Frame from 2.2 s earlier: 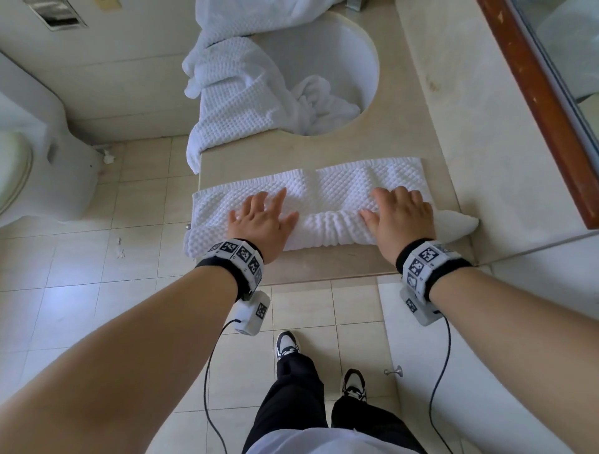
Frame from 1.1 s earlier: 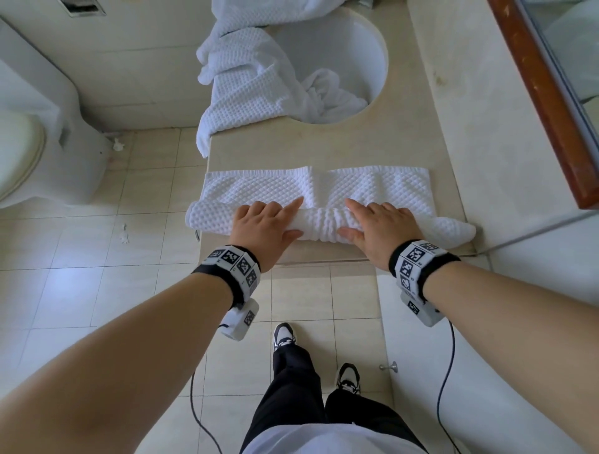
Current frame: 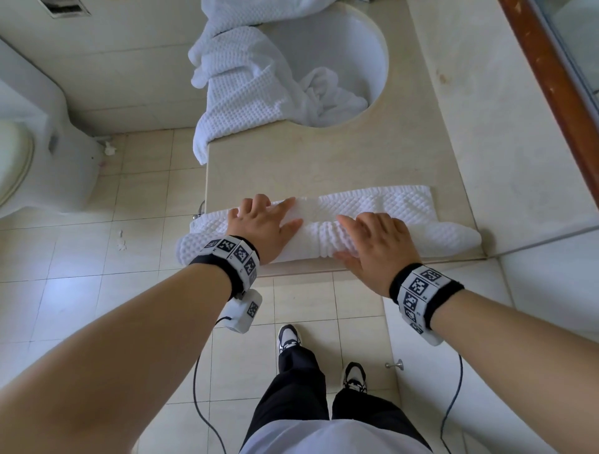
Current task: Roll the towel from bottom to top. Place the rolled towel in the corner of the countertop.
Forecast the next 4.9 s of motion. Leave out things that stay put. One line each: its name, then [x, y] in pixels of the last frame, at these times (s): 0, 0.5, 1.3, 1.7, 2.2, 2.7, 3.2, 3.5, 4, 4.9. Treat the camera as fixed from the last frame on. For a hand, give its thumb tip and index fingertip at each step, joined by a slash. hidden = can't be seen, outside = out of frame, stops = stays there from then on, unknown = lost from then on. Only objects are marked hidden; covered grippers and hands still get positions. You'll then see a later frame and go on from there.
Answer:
white textured towel: [324, 230] [320, 226] [319, 241] [318, 239] [314, 234] [309, 226] [275, 225] [260, 219] [212, 183] outside
left hand: [299, 219]/[291, 199] [302, 252]/[291, 217] [296, 237]/[286, 207] [296, 226]/[285, 204] [293, 251]/[285, 209] [284, 237]/[280, 195] [248, 242]/[245, 196] [232, 237]/[227, 193] [184, 191]/[191, 161] outside
right hand: [337, 252]/[346, 223] [333, 236]/[337, 203] [333, 246]/[338, 215] [334, 256]/[338, 215] [329, 250]/[337, 199] [335, 251]/[352, 202] [301, 244]/[313, 194] [285, 235]/[299, 191] [231, 187]/[241, 158] outside

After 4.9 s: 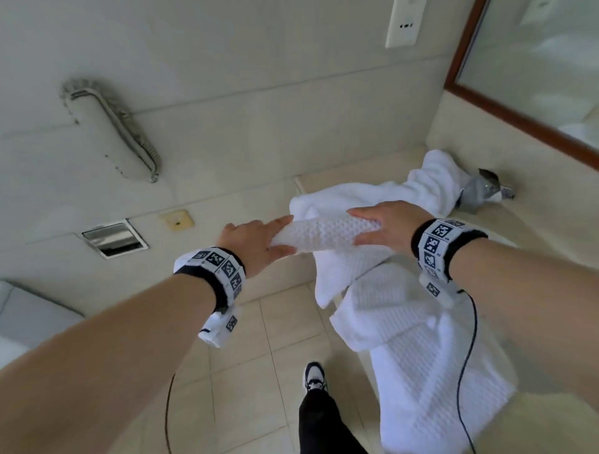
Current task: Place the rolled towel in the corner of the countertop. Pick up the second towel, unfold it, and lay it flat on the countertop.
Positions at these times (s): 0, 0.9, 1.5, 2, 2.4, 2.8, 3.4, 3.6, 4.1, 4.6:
white textured towel: [320, 233] [374, 158] [367, 160] stops
white textured towel: [374, 201] [374, 201] [374, 201] [371, 217] [383, 203] [472, 284] [561, 451] [594, 448] outside outside
left hand: [296, 244]/[291, 214] [354, 165]/[358, 150] [331, 179]/[329, 166] [320, 205]/[319, 190] [349, 181]/[353, 167] [432, 263]/[438, 258] outside outside outside outside
right hand: [352, 239]/[348, 209] [393, 153]/[389, 147] [358, 187]/[363, 177] [345, 257]/[347, 238] [396, 243]/[392, 224] [567, 317]/[556, 293] outside outside outside outside

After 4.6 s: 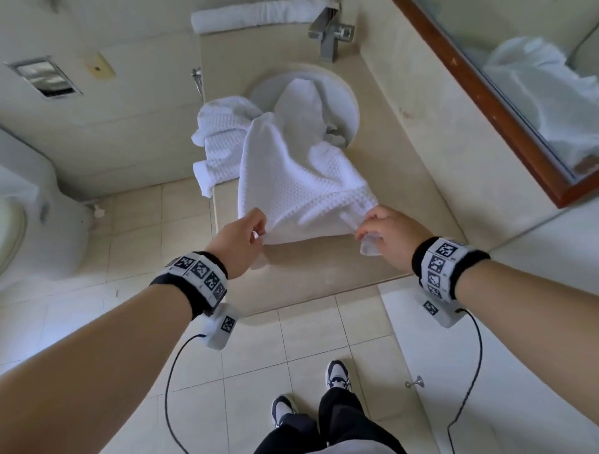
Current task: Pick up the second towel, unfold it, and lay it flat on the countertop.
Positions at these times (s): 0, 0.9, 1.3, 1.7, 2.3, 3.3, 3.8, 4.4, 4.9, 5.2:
white textured towel: [299, 173] [293, 154] [306, 118] [301, 59] outside [245, 26] [239, 34] outside [260, 90] [283, 157]
left hand: [259, 237]/[262, 233] [217, 164]/[252, 179] [227, 110]/[242, 85] outside unknown
right hand: [374, 240]/[358, 241] [331, 203]/[321, 185] [375, 88]/[344, 87] outside outside outside outside unknown

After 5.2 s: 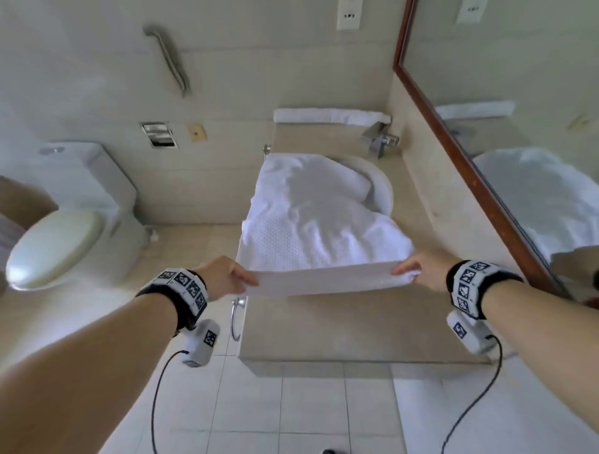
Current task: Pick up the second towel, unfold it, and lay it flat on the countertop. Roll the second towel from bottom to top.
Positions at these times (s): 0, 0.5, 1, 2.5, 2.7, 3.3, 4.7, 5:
white textured towel: [320, 225] [317, 262] [326, 254] [320, 259] [320, 256] [322, 252] [327, 255] [330, 255]
left hand: [243, 293]/[256, 288] [232, 331]/[241, 331] [234, 327]/[243, 333] [253, 338]/[260, 333] [251, 329]/[263, 324] [251, 328]/[264, 317] [282, 320]/[292, 320] [282, 324]/[297, 317]
right hand: [413, 279]/[387, 278] [416, 331]/[404, 316] [413, 316]/[416, 319] [401, 334]/[398, 325] [401, 326]/[399, 319] [398, 321]/[388, 316] [385, 319]/[386, 313] [387, 316]/[383, 308]

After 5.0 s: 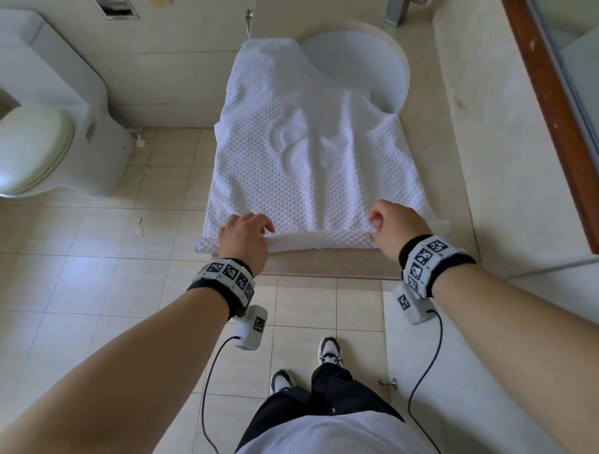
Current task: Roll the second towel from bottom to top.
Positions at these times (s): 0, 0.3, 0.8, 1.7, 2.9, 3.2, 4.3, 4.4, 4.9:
white textured towel: [314, 157] [315, 159] [313, 157] [304, 174] [302, 168] [302, 162] [304, 162] stops
left hand: [256, 236]/[272, 230] [269, 242]/[279, 233] [280, 246]/[281, 235] [266, 246]/[275, 239] [271, 247]/[281, 237] [272, 231]/[285, 216] [282, 249]/[286, 228] [279, 246]/[285, 225] [278, 237]/[287, 224]
right hand: [377, 232]/[372, 222] [366, 245]/[365, 233] [356, 252]/[351, 233] [342, 253]/[338, 244] [335, 250]/[327, 239] [333, 231]/[323, 225] [326, 244]/[320, 226] stops

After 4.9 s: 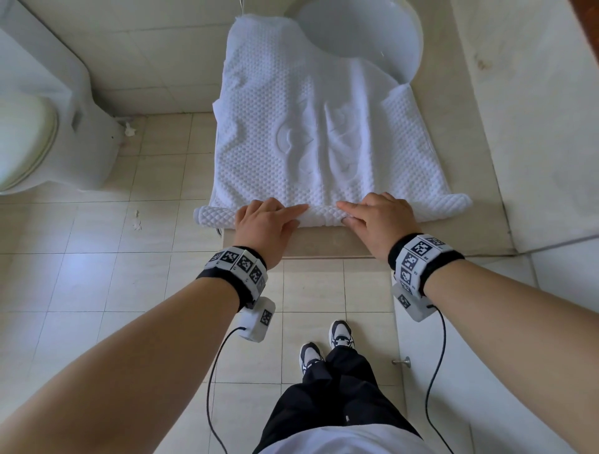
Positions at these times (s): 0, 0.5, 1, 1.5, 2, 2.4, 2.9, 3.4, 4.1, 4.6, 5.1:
white textured towel: [320, 139] [321, 151] [320, 150] [319, 154] [320, 159] [318, 152] [318, 148] [318, 151] [316, 163] stops
left hand: [294, 218]/[303, 203] [297, 224]/[304, 222] [303, 239]/[303, 230] [298, 243]/[302, 222] [296, 238]/[304, 224] [298, 220]/[304, 205] [302, 203]/[298, 182] [303, 242]/[305, 210] [302, 238]/[306, 209] [303, 226]/[311, 214] [306, 223]/[305, 209]
right hand: [345, 219]/[339, 203] [341, 232]/[339, 225] [346, 234]/[341, 227] [350, 249]/[343, 226] [344, 241]/[340, 224] [341, 222]/[337, 203] [338, 235]/[339, 208] [338, 232]/[335, 206] [340, 238]/[341, 209] [335, 226]/[340, 204] [345, 249]/[344, 222]

